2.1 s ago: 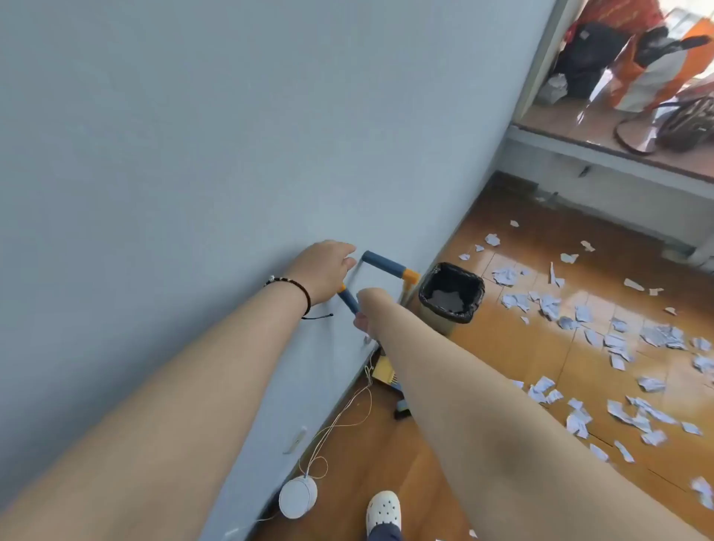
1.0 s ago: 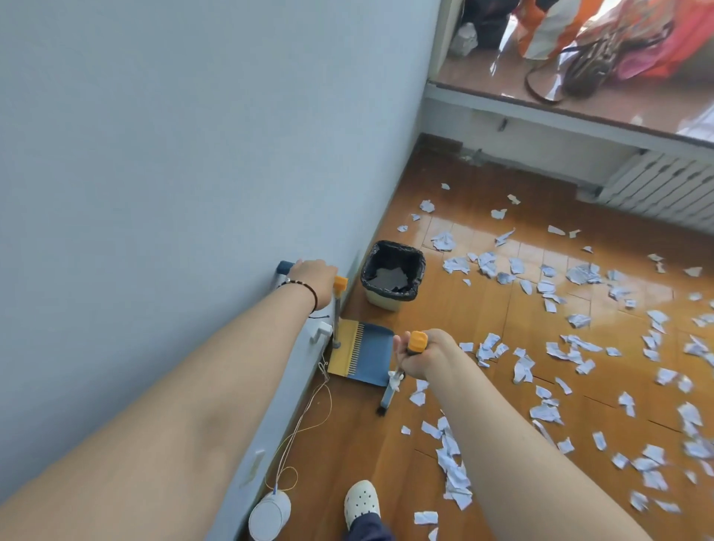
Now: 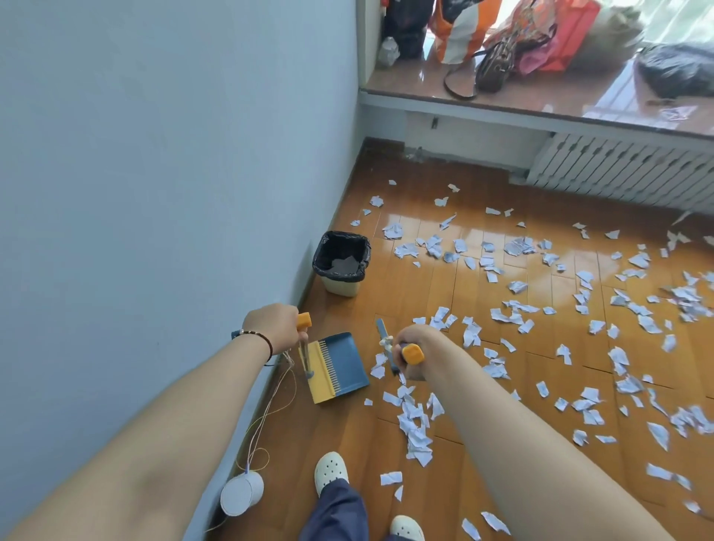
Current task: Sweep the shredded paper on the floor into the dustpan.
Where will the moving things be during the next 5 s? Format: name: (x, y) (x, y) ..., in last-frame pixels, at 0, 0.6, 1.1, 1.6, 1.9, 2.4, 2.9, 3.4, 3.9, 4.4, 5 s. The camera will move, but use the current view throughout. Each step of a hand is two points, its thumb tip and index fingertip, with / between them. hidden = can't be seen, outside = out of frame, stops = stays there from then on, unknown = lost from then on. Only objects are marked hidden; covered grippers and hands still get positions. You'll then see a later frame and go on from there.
blue and yellow long-handled dustpan: (331, 368) (364, 441) (353, 472) (339, 522) outside outside outside outside outside outside outside
broom with blue and orange handle: (390, 346) (432, 388) (421, 432) outside outside outside outside outside outside outside outside
left hand: (305, 330)/(291, 328) (327, 427)/(304, 427) (316, 460)/(294, 464) (300, 509)/(279, 507) (297, 535)/(275, 537) outside outside outside outside outside outside
right hand: (394, 349)/(394, 349) (449, 419)/(444, 427) (439, 486)/(439, 486) outside outside outside outside outside outside outside outside

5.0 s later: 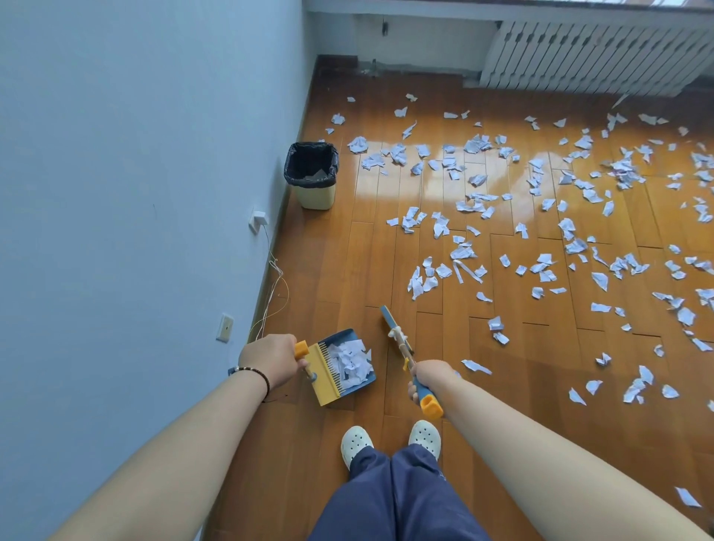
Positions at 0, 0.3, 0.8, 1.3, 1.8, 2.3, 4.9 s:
blue and yellow long-handled dustpan: (334, 369) (333, 370) (365, 367) (466, 380) (509, 391) (516, 381) (430, 240)
broom with blue and orange handle: (406, 352) (381, 369) (423, 357) (526, 360) (563, 396) (560, 370) (480, 230)
left hand: (306, 355)/(289, 355) (311, 353)/(294, 353) (345, 350)/(326, 351) (440, 358)/(424, 360) (485, 373)/(471, 375) (486, 351)/(470, 355) (413, 215)/(397, 218)
right hand: (416, 377)/(408, 379) (396, 391)/(390, 394) (439, 381)/(431, 384) (533, 377)/(530, 384) (571, 426)/(563, 426) (579, 398)/(569, 398) (501, 246)/(503, 249)

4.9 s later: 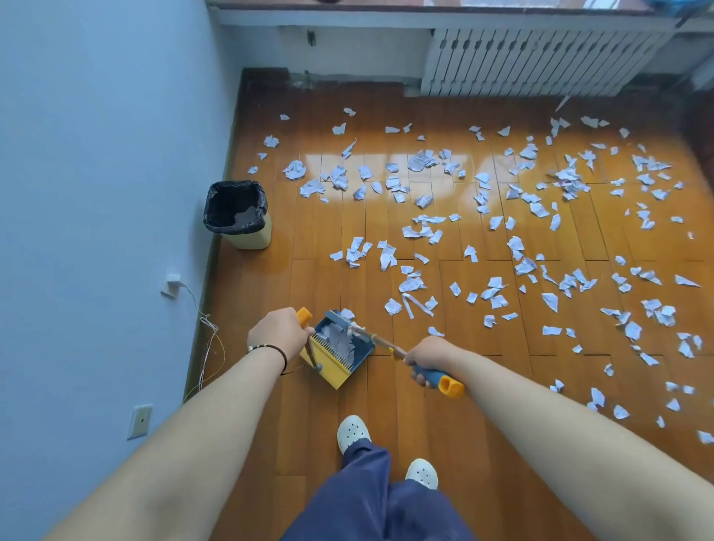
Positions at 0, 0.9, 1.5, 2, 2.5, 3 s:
blue and yellow long-handled dustpan: (332, 354) (339, 335) (357, 316) (348, 319) (337, 328) (321, 343)
broom with blue and orange handle: (386, 344) (379, 323) (408, 275) (402, 279) (387, 300) (382, 297)
left hand: (310, 325)/(293, 329) (311, 325)/(294, 333) (314, 319)/(298, 330) (305, 317)/(292, 327) (300, 337)/(287, 347) (285, 349)/(271, 360)
right hand: (410, 363)/(411, 369) (394, 343)/(395, 345) (425, 293)/(421, 296) (429, 293)/(429, 295) (407, 309)/(410, 310) (399, 315)/(400, 317)

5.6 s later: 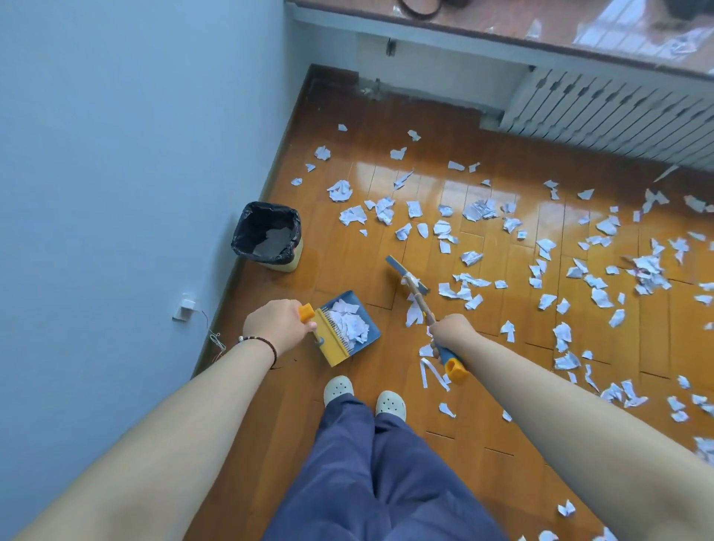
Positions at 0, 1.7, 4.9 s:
blue and yellow long-handled dustpan: (338, 331) (339, 321) (424, 396)
broom with blue and orange handle: (424, 307) (372, 333) (476, 398)
left hand: (313, 317)/(296, 324) (320, 303)/(306, 307) (391, 372)/(375, 376)
right hand: (433, 332)/(434, 336) (382, 360)/(377, 366) (492, 415)/(490, 423)

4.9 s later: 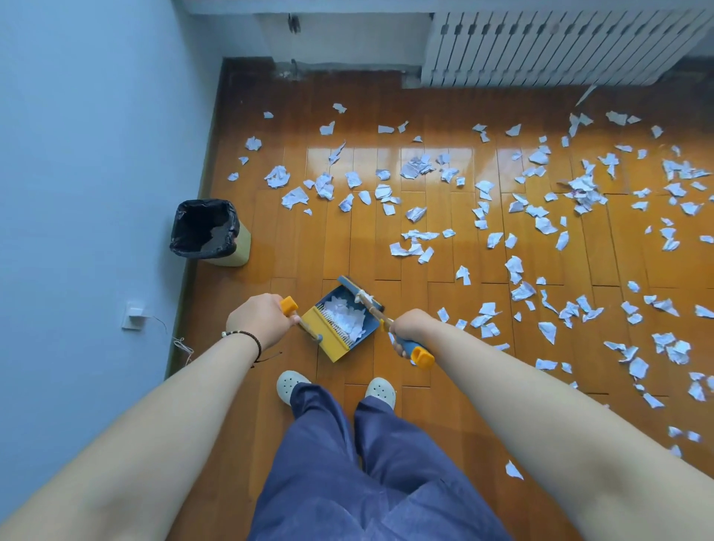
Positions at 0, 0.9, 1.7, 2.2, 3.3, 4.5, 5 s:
blue and yellow long-handled dustpan: (335, 327) (337, 348) (330, 363) (322, 364) (309, 343) (371, 198) (365, 195)
broom with blue and orange handle: (382, 317) (430, 338) (372, 370) (404, 372) (367, 349) (423, 202) (426, 174)
left hand: (297, 311)/(283, 318) (302, 329)/(287, 330) (319, 337)/(302, 336) (294, 343)/(277, 343) (270, 325)/(256, 331) (353, 178)/(340, 183) (340, 174)/(324, 178)
right hand: (398, 329)/(397, 336) (440, 362)/(440, 370) (375, 402)/(373, 405) (408, 407)/(405, 410) (387, 381)/(380, 384) (435, 219)/(431, 224) (446, 190)/(442, 193)

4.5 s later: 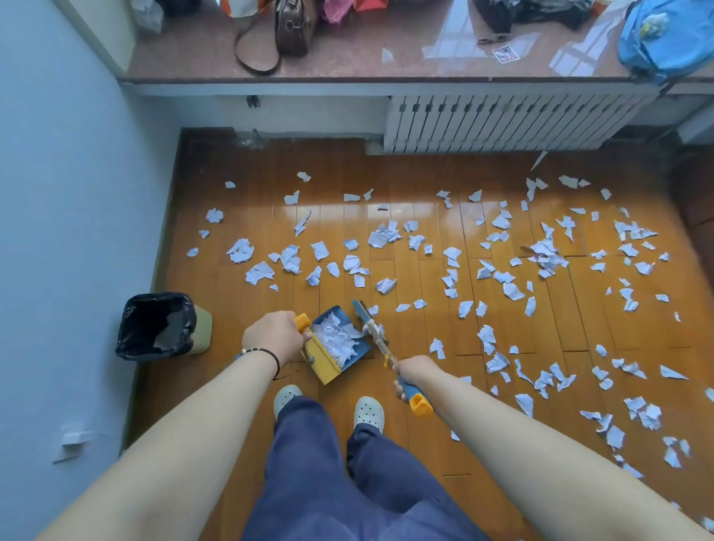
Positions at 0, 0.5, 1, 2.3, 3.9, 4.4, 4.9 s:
blue and yellow long-handled dustpan: (328, 349) (322, 346) (315, 348) (298, 331) (197, 321) (183, 326) (175, 337)
broom with blue and orange handle: (385, 349) (385, 327) (358, 343) hidden (245, 305) (250, 280) (227, 315)
left hand: (308, 327)/(293, 333) (293, 324)/(275, 329) (293, 332)/(278, 339) (252, 333)/(240, 348) (162, 308)/(148, 318) (143, 326)/(130, 339) (140, 330)/(127, 342)
right hand: (399, 370)/(394, 376) (407, 347)/(404, 353) (380, 364)/(375, 369) unknown

